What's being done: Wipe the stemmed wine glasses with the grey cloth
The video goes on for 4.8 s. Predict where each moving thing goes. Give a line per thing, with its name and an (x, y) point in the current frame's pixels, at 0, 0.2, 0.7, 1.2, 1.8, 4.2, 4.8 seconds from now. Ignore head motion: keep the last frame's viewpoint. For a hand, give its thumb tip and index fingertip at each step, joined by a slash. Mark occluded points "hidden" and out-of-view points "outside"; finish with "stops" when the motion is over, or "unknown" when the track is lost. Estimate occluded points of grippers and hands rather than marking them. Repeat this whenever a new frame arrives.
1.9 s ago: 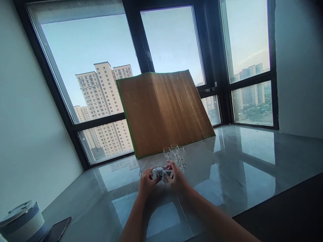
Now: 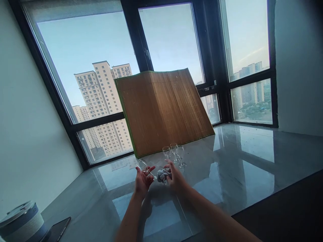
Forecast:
grey cloth: (163, 175) (161, 179) (162, 182) (161, 182) (161, 183) (162, 195) (162, 195)
stemmed wine glass: (171, 159) (171, 159) (171, 159) (171, 159) (171, 159) (173, 163) (167, 165)
stemmed wine glass: (167, 153) (167, 153) (167, 153) (167, 153) (167, 153) (167, 158) (163, 159)
left hand: (138, 165)/(149, 167) (137, 166)/(149, 167) (140, 166)/(145, 167) (143, 166)/(146, 168) (140, 167)/(138, 171) stops
right hand: (168, 178)/(164, 161) (165, 182)/(161, 164) (165, 182)/(161, 167) (164, 183)/(160, 175) (164, 183)/(161, 178) (167, 164)/(160, 150) (164, 166)/(159, 148)

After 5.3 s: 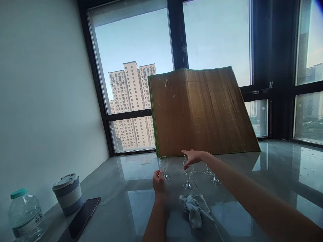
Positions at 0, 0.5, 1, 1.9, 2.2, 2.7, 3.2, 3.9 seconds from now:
stemmed wine glass: (188, 175) (186, 176) (187, 173) (183, 168) (179, 168) (175, 171) (173, 175) (169, 177)
stemmed wine glass: (188, 166) (188, 166) (190, 165) (179, 166) (175, 166) (171, 167) (171, 166) (168, 165)
left hand: (162, 169)/(163, 173) (163, 170)/(165, 174) (163, 170)/(165, 174) (163, 170)/(165, 173) (162, 170)/(163, 172) (163, 169)/(161, 166) (163, 169)/(161, 165) (161, 167)/(163, 166)
right hand: (185, 170)/(181, 151) (183, 169)/(180, 150) (189, 169)/(182, 152) (183, 165)/(174, 155) (178, 166)/(170, 155) (171, 173)/(167, 151) (169, 172)/(165, 150) (165, 170)/(161, 149)

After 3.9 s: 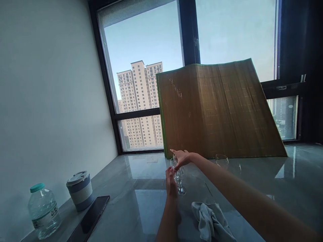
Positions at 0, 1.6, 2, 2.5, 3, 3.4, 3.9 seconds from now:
pair of stemmed wine glasses: (227, 165) (227, 165) (236, 173) (213, 172) (192, 170) (187, 169) (187, 166)
left hand: (171, 169)/(173, 167) (164, 169)/(168, 168) stops
right hand: (175, 172)/(170, 149) (230, 162)/(211, 149) (228, 168)/(212, 154) (212, 165)/(201, 154) (191, 166)/(182, 154) (187, 163)/(179, 154) (193, 157)/(188, 151)

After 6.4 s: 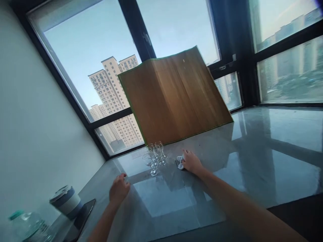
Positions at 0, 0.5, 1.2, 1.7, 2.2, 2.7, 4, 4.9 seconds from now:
grey cloth: (180, 162) (181, 162) (180, 161) (177, 162) (178, 160) (172, 157) (169, 157) (171, 164)
stemmed wine glass: (151, 165) (151, 165) (151, 165) (151, 160) (155, 157) (165, 160) (166, 161) (168, 165)
right hand: (184, 160)/(182, 152) (185, 159)/(183, 151) (182, 161)/(182, 150) (182, 164)/(174, 151) (181, 162)/(179, 143) (174, 163)/(172, 147) (172, 160)/(169, 149) (171, 158)/(167, 154)

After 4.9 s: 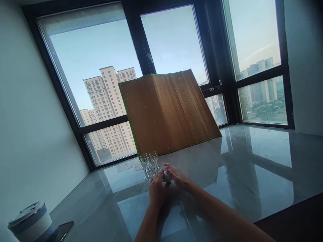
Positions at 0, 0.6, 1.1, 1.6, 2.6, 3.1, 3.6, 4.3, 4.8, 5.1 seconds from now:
grey cloth: (167, 175) (166, 175) (168, 174) (171, 174) (170, 165) (172, 169) (176, 166) (175, 165) (181, 158) (180, 160)
stemmed wine glass: (164, 177) (164, 176) (166, 176) (168, 175) (162, 171) (164, 174) (169, 172) (167, 171) (166, 168) (166, 168)
left hand: (166, 182)/(165, 170) (166, 182)/(164, 173) (162, 182)/(164, 179) (160, 182)/(162, 180) (156, 179)/(156, 177) (157, 180)/(157, 176) (164, 179)/(163, 181) (161, 178)/(159, 174) stops
right hand: (168, 169)/(163, 165) (168, 169)/(163, 165) (170, 165)/(165, 164) (173, 161)/(170, 158) (170, 166)/(173, 154) (171, 164)/(170, 160) (180, 158)/(179, 157) (177, 160)/(176, 156) (185, 155)/(184, 154) (184, 158)/(186, 153)

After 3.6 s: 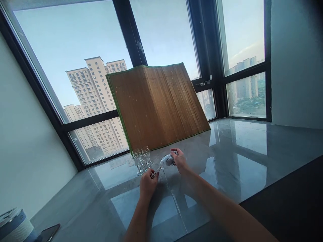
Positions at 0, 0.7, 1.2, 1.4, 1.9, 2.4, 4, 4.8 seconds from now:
grey cloth: (169, 160) (167, 159) (173, 152) (172, 154) (162, 166) (162, 161) (161, 164) (172, 156)
stemmed wine glass: (161, 166) (160, 165) (158, 162) (159, 162) (160, 164) (157, 158) (158, 161) (170, 151)
left hand: (156, 173)/(155, 175) (154, 172)/(152, 169) (153, 170)/(151, 170) (155, 170)/(152, 170) (157, 171)/(157, 171) (157, 170)/(157, 171) unknown
right hand: (172, 151)/(171, 151) (169, 154)/(168, 150) (176, 149)/(176, 148) (176, 151)/(178, 147) (163, 166)/(163, 158) (166, 160)/(165, 154) (160, 173)/(158, 164) (174, 160)/(173, 155)

